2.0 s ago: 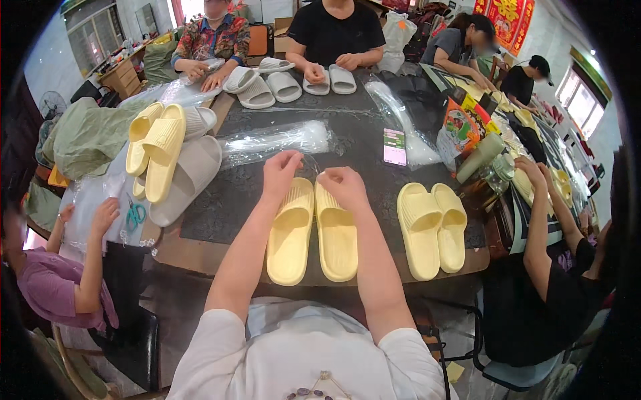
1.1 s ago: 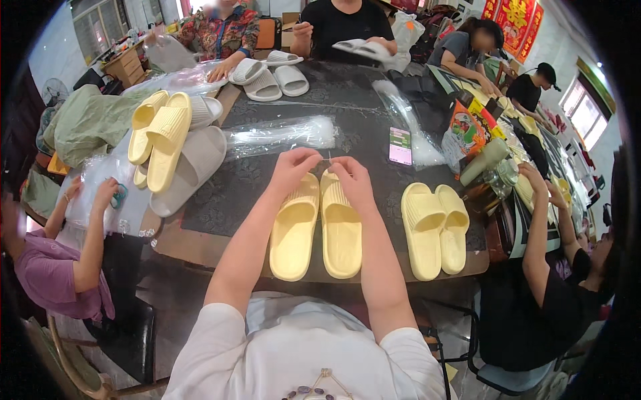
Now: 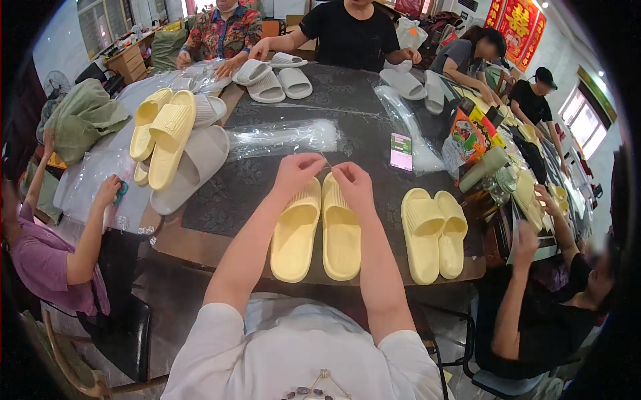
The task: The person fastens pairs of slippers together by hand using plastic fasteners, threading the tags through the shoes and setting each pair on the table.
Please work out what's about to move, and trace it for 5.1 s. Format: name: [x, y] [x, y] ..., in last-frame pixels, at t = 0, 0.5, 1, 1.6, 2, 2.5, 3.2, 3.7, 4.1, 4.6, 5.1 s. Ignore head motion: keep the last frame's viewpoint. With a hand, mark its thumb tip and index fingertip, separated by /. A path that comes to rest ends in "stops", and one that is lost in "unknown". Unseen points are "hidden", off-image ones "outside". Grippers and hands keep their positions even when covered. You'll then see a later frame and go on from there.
yellow slipper: [295, 231] [295, 231] [295, 231] [295, 231] [295, 231] [301, 226] [422, 227] stops
yellow slipper: [340, 229] [340, 229] [340, 229] [340, 229] [340, 229] [347, 210] [451, 211] [451, 225] stops
yellow slipper: [146, 123] [146, 123] [146, 123] [146, 123] [152, 111] [147, 106] [280, 186] [282, 207] [288, 221] [292, 235] [292, 235]
yellow slipper: [171, 138] [171, 138] [171, 138] [171, 138] [177, 136] [169, 125] [306, 239] [317, 240] [329, 236] [336, 238] [336, 238]
left hand: [321, 163]/[320, 160] [327, 167]/[325, 164] [326, 165]/[325, 162] [228, 145]/[223, 108] [166, 131]/[149, 104] [156, 108]/[160, 97] [283, 221]/[289, 193] [296, 235]/[297, 195] [304, 263]/[299, 228] [314, 183]/[311, 172] [308, 160]/[307, 159]
right hand: [335, 171]/[336, 171] [338, 169]/[338, 170] [338, 172]/[338, 172] [350, 167]/[354, 162] [323, 242]/[330, 235] [300, 240]/[320, 216] [434, 219]/[439, 216] [365, 250]/[373, 222] [350, 227]/[340, 199] [329, 175]/[334, 170] [326, 184]/[329, 184]

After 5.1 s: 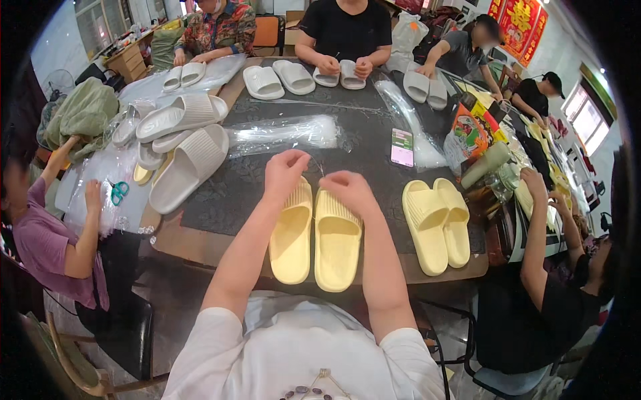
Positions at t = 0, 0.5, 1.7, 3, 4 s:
left hand: [307, 157]/[306, 156] [315, 162]/[313, 156] [319, 167]/[319, 162] [319, 167]/[319, 162] [309, 155]/[310, 155]
right hand: [325, 181]/[329, 181] [330, 170]/[331, 168] [334, 167]/[336, 166] [331, 169]/[333, 167] [330, 188]/[340, 191]

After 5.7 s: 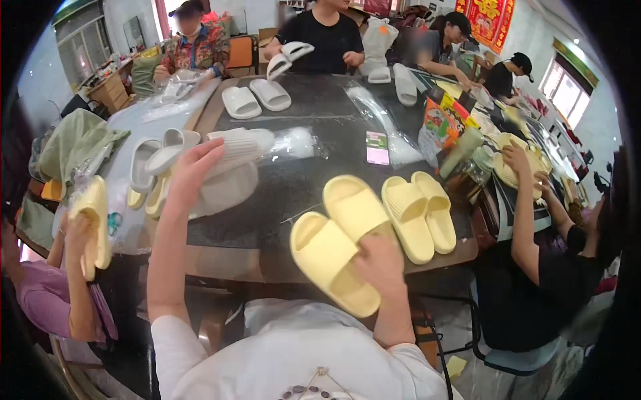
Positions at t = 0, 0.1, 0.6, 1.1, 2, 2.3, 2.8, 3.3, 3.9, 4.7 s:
yellow slipper: [333, 262] [369, 242] [413, 212] [496, 179] [496, 179] [496, 179] [496, 179] hidden hidden hidden
yellow slipper: [363, 218] [410, 201] [439, 184] [544, 201] [544, 201] [544, 201] [544, 201] hidden hidden hidden
grey slipper: [234, 149] [263, 150] [294, 200] [286, 194] [280, 237] stops
grey slipper: [224, 190] [265, 199] [334, 214] [323, 159] [321, 231] stops
left hand: [216, 149]/[217, 143] [230, 157]/[238, 147] [283, 182]/[289, 161] [291, 178]/[288, 151] [284, 177]/[276, 169] [293, 175]/[283, 168] [291, 163]/[288, 162] [290, 165]/[290, 165] [294, 165]/[293, 164] [296, 166]/[296, 166]
right hand: [353, 250]/[363, 251] [399, 238]/[406, 236] [438, 213]/[447, 203] [315, 196]/[328, 159] [313, 180]/[313, 169] [303, 185]/[308, 183] [311, 171]/[308, 167] [310, 169]/[312, 159] [311, 164]/[318, 152] [309, 165]/[315, 154]

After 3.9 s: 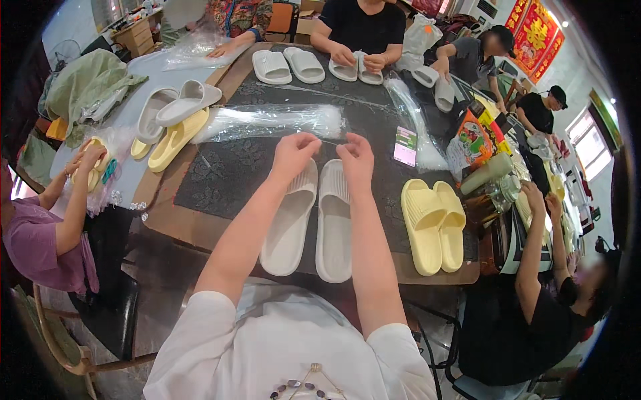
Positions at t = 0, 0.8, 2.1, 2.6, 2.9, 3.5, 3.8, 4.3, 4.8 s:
grey slipper: [288, 219] [288, 219] [288, 219] [288, 219] [288, 219] [291, 211] [290, 211] [290, 212] [307, 226]
grey slipper: [335, 223] [335, 223] [335, 223] [335, 223] [335, 221] [338, 218] [339, 217] [340, 218] [360, 219]
yellow slipper: [73, 173] [73, 173] [73, 173] [73, 173] [73, 173] [73, 173] [73, 173] [144, 107] [159, 104]
yellow slipper: [97, 163] [97, 163] [97, 163] [97, 163] [97, 163] [97, 163] [97, 163] [181, 106] [188, 125]
left hand: [318, 144]/[317, 143] [320, 146]/[320, 145] [319, 144]/[320, 142] [314, 139]/[314, 138] [314, 138]/[315, 137] [272, 123]/[257, 111] [206, 126]/[199, 111] [173, 107]/[168, 104] [167, 93]/[161, 81]
right hand: [337, 147]/[346, 136] [334, 147]/[343, 137] [329, 151]/[336, 138] [339, 144]/[350, 136] [327, 194]/[344, 207] [317, 197]/[337, 205] [313, 199]/[334, 207] [312, 199]/[333, 207] [334, 220]/[349, 228]

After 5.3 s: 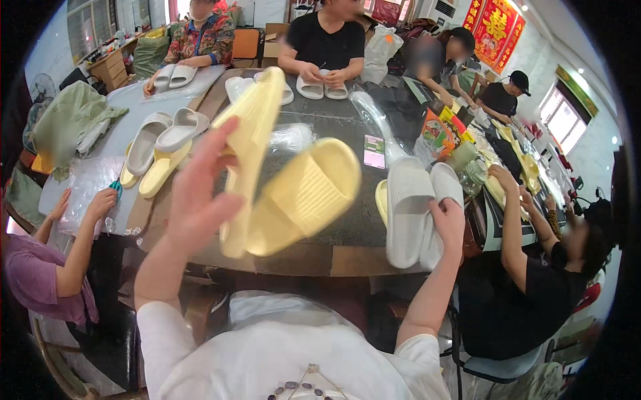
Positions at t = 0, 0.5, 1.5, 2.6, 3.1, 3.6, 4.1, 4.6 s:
grey slipper: [408, 211] [389, 217] stops
yellow slipper: [248, 155] [269, 214] [267, 232] stops
yellow slipper: [303, 196] [309, 232] stops
left hand: [238, 194]/[230, 120] [296, 227]/[279, 189] [312, 169]/[306, 151] [298, 168]/[296, 169] [298, 169]/[296, 169] [294, 164]/[293, 164] [298, 169]/[297, 168] [297, 168]/[296, 167]
right hand: [431, 200]/[441, 211] [421, 229]/[435, 214] [308, 175]/[308, 166] [318, 168]/[320, 171] [310, 171]/[315, 173] [304, 172]/[305, 173] [324, 164]/[323, 166] [312, 170]/[313, 171]

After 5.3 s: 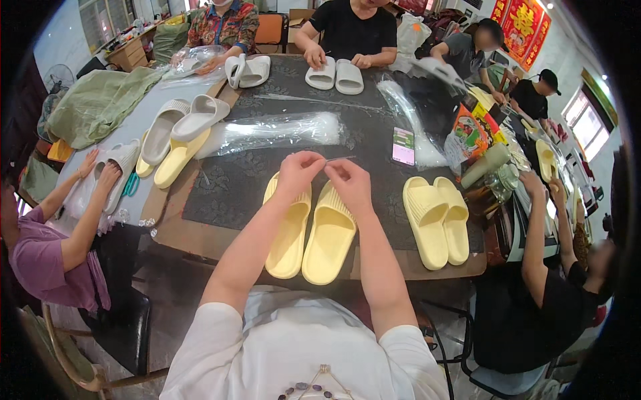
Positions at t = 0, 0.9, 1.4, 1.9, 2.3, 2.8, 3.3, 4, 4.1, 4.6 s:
yellow slipper: [286, 228] [286, 228] [286, 228] [288, 227] [287, 223] [283, 222] [283, 222] [388, 214] [421, 217] [434, 219]
yellow slipper: [330, 233] [330, 233] [330, 233] [328, 221] [331, 222] [333, 218] [333, 217] [440, 200] [464, 202] [467, 202]
grey slipper: [162, 131] [162, 131] [162, 131] [162, 131] [162, 131] [162, 131] [164, 124] [204, 104] [234, 123] [351, 234]
grey slipper: [200, 117] [200, 117] [200, 117] [200, 117] [200, 117] [200, 117] [198, 120] [232, 96] [196, 141] [293, 186]
thin clear plastic fastener: [335, 158] [336, 157] [327, 152] [324, 148] [322, 148] hidden hidden hidden hidden hidden
left hand: [321, 161]/[320, 159] [322, 161]/[322, 160] [309, 150]/[310, 150] [308, 147]/[309, 148] [304, 148]/[307, 146] [173, 129]/[152, 120] [170, 129]/[172, 132] [181, 161]/[182, 149] [203, 180]/[205, 165] [316, 268]/[321, 244]
right hand: [330, 169]/[333, 168] [342, 163]/[343, 164] [344, 165]/[348, 163] [298, 214]/[320, 218] [301, 213]/[318, 215] [300, 222]/[315, 223] [299, 223]/[314, 224] [413, 227]/[419, 230] [443, 225]/[449, 230] [453, 222]/[462, 219]

